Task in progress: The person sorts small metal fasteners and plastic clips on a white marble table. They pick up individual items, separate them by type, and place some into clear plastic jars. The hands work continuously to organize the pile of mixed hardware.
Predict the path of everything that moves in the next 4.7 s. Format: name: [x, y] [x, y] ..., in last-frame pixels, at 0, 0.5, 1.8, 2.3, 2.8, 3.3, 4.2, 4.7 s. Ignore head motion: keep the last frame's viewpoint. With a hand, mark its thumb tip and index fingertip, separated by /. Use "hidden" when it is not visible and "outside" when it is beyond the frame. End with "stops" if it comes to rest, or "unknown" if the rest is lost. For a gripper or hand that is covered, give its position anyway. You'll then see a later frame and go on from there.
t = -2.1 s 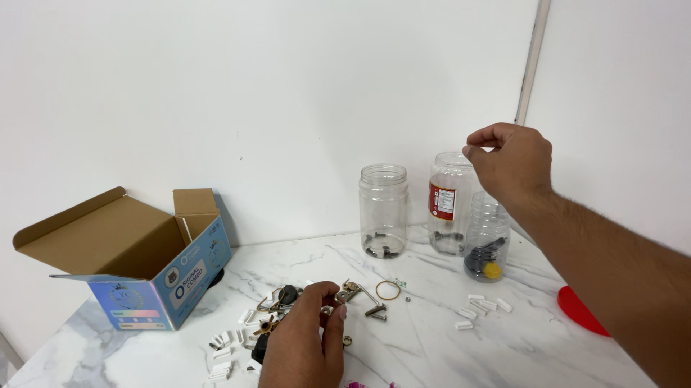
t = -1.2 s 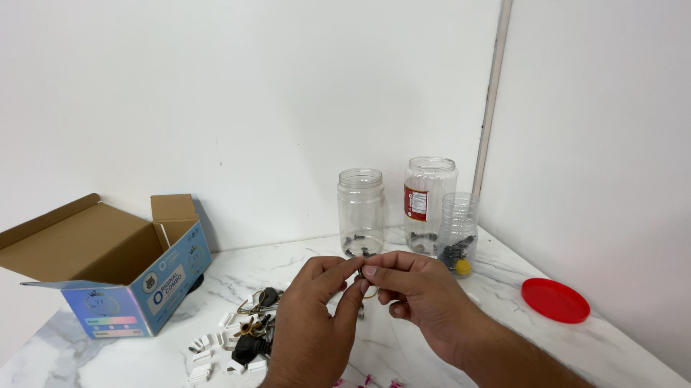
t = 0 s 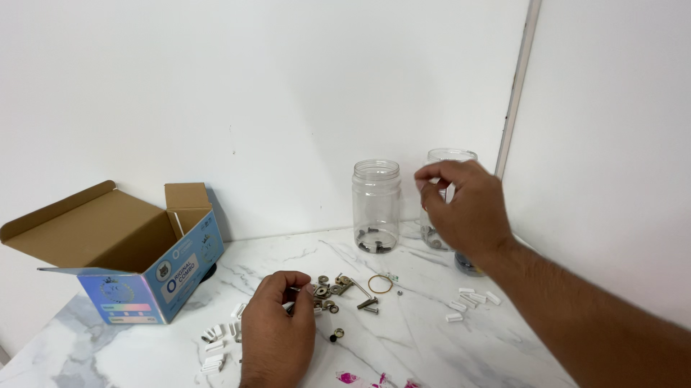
short bolt with nut: hidden [329, 305] [330, 305] [283, 304] [288, 302] [294, 300] [348, 290] [349, 290]
left hand: [309, 285]/[305, 282] [337, 313]/[334, 295] [339, 311]/[337, 299] [303, 277]/[297, 277] [302, 286]/[295, 278] [307, 295]/[305, 285] [345, 306]/[347, 292] [343, 297]/[346, 288]
right hand: [424, 183]/[419, 178] [376, 293]/[366, 289] [365, 306]/[350, 299] [369, 306]/[359, 297] [351, 298]/[337, 292] [333, 312]/[326, 304] [356, 290]/[346, 288] [354, 294]/[348, 291]

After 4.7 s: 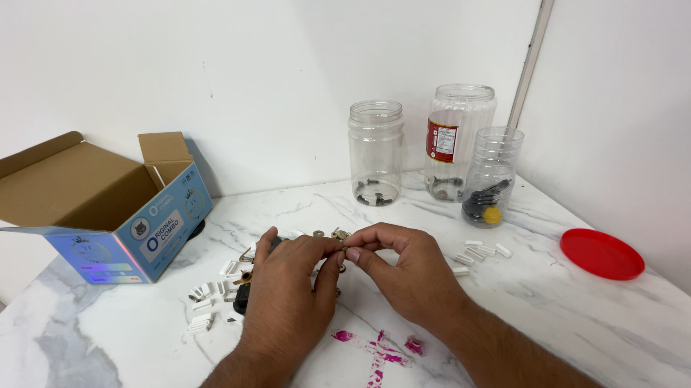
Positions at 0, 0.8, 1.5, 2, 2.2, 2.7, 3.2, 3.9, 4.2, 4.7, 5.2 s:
short bolt with nut: [344, 249] [348, 249] [346, 255] [344, 255] [343, 255] [348, 249] [347, 254] [344, 260] [350, 258] [363, 244] [357, 245]
left hand: [337, 257]/[341, 247] [337, 258]/[343, 256] [342, 252]/[335, 280] [339, 253]/[335, 277] [339, 251]/[335, 274] [338, 257]/[339, 250] [339, 264]/[344, 253] [337, 265]/[335, 260] [343, 260]/[338, 279] [354, 233]/[354, 289] [346, 242]/[356, 294]
right hand: [350, 254]/[344, 250] [354, 254]/[352, 261] [350, 260]/[350, 283] [347, 262]/[348, 282] [349, 261]/[345, 280] [354, 253]/[343, 262] [352, 258]/[345, 257] [347, 267]/[357, 288] [354, 259]/[356, 288] [365, 249]/[364, 277] [364, 250]/[365, 283]

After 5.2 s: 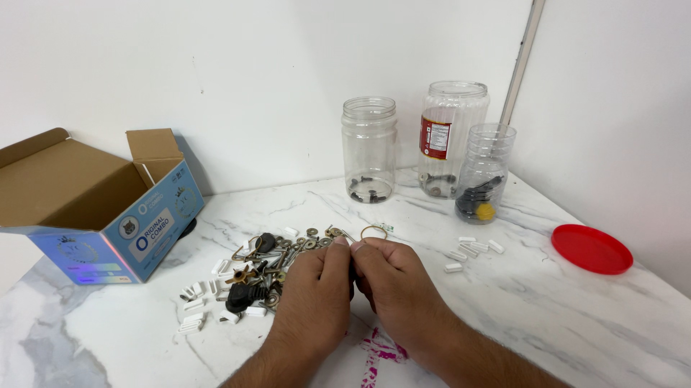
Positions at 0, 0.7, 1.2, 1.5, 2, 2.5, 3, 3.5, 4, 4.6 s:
thin bent metal rod: [350, 238] [350, 238] [350, 238] [350, 238] [348, 237] [352, 225] [353, 245] [363, 270] [362, 272] [357, 274]
short bolt with nut: [351, 244] [353, 244] [367, 271] hidden hidden hidden hidden hidden hidden hidden
left hand: [340, 240]/[349, 293] [343, 240]/[359, 285] [354, 257]/[343, 261] [356, 281]/[354, 270] [353, 281]/[351, 274] [351, 280]/[347, 273] [345, 264]/[329, 246] [350, 273]/[345, 276] [344, 272]/[345, 276] [341, 279]/[342, 285]
right hand: [358, 248]/[359, 282] [362, 249]/[363, 279] [376, 276]/[367, 261] [380, 274]/[367, 260] [356, 248]/[372, 248] [364, 236]/[382, 240] [368, 251]/[365, 255] [367, 268]/[371, 268] [378, 268]/[368, 271] [384, 273]/[371, 276]

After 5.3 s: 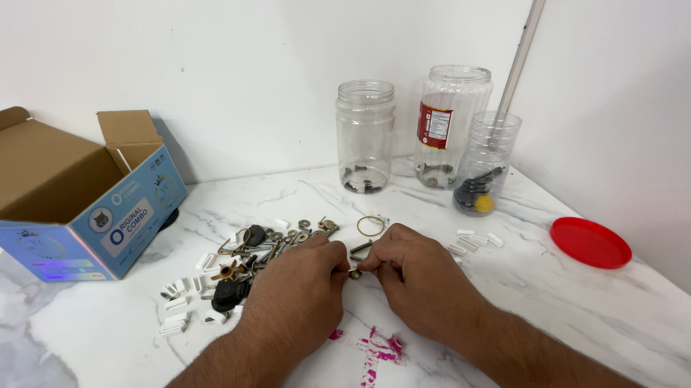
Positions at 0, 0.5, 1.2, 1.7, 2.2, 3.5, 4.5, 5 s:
thin bent metal rod: [355, 269] [359, 270] [390, 241] [384, 246] hidden hidden hidden [407, 256]
brass-toned washer: [355, 275] [355, 275] [349, 272] [343, 263] [354, 267] [377, 273] hidden hidden
silver flat washer: hidden hidden hidden hidden hidden [319, 241] [320, 225] [296, 253]
left hand: [339, 276]/[339, 278] [338, 274]/[338, 266] [344, 274]/[342, 272] [339, 261]/[331, 265] [351, 279]/[350, 264] [317, 300]/[317, 289] [271, 250]/[270, 246] [290, 249]/[287, 256]
right hand: [383, 269]/[366, 270] [370, 266]/[368, 260] [408, 236]/[414, 229] [394, 251]/[394, 241] [367, 274]/[361, 264] [383, 262]/[383, 261] [325, 218]/[324, 225] [304, 253]/[296, 258]

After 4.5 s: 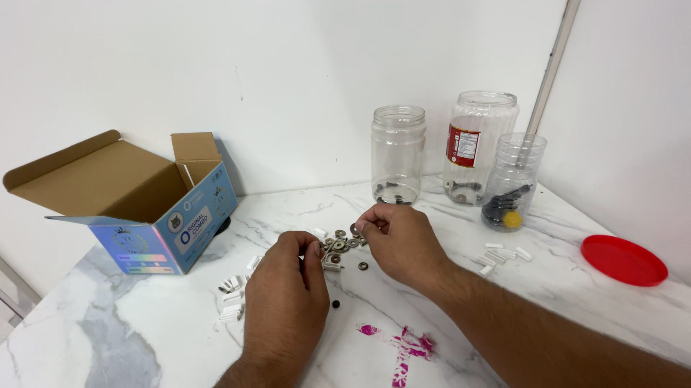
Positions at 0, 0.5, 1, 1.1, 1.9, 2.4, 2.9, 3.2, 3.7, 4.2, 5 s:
silver flat washer: [355, 230] [337, 251] [339, 246] [339, 246] [340, 255] [339, 255] [338, 258] [339, 258] [334, 260] [313, 244] [315, 246]
small steel washer: hidden hidden hidden hidden hidden hidden hidden hidden hidden [352, 242] [327, 237]
left hand: [315, 248]/[313, 246] [331, 247]/[327, 254] [329, 247]/[329, 249] [332, 246]/[328, 252] [335, 251]/[332, 261] [333, 251]/[331, 266] [329, 251]/[329, 266] [331, 251]/[331, 275] [331, 254]/[329, 269] [312, 242]/[313, 256] [314, 241]/[313, 257]
right hand: [359, 224]/[358, 231] [342, 252]/[334, 257] [346, 249]/[332, 253] [345, 250]/[332, 254] [348, 251]/[337, 262] [350, 251]/[338, 260] [347, 257]/[341, 268] [348, 255]/[342, 269] [343, 259]/[337, 272] [358, 232]/[353, 228] [336, 232]/[334, 239]

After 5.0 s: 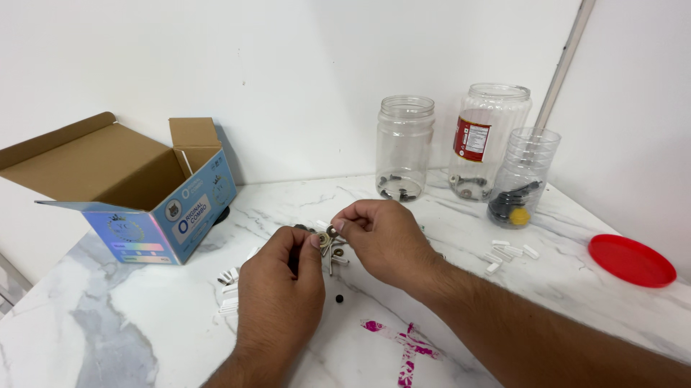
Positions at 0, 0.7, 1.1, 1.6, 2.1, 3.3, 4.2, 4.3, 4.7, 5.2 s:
silver flat washer: [322, 239] [333, 245] [333, 246] [334, 246] [337, 247] stops
small steel washer: [333, 231] [336, 244] [336, 245] [337, 245] [339, 247] stops
left hand: [320, 234]/[318, 251] [327, 240]/[322, 250] [327, 241]/[323, 253] [329, 241]/[323, 255] [330, 241]/[328, 258] [330, 240]/[334, 262] stops
right hand: [342, 226]/[339, 233] [343, 243]/[335, 250] [343, 244]/[333, 248] [345, 248]/[333, 240] [336, 260]/[326, 240] [336, 257]/[330, 239] [343, 258]/[333, 240] stops

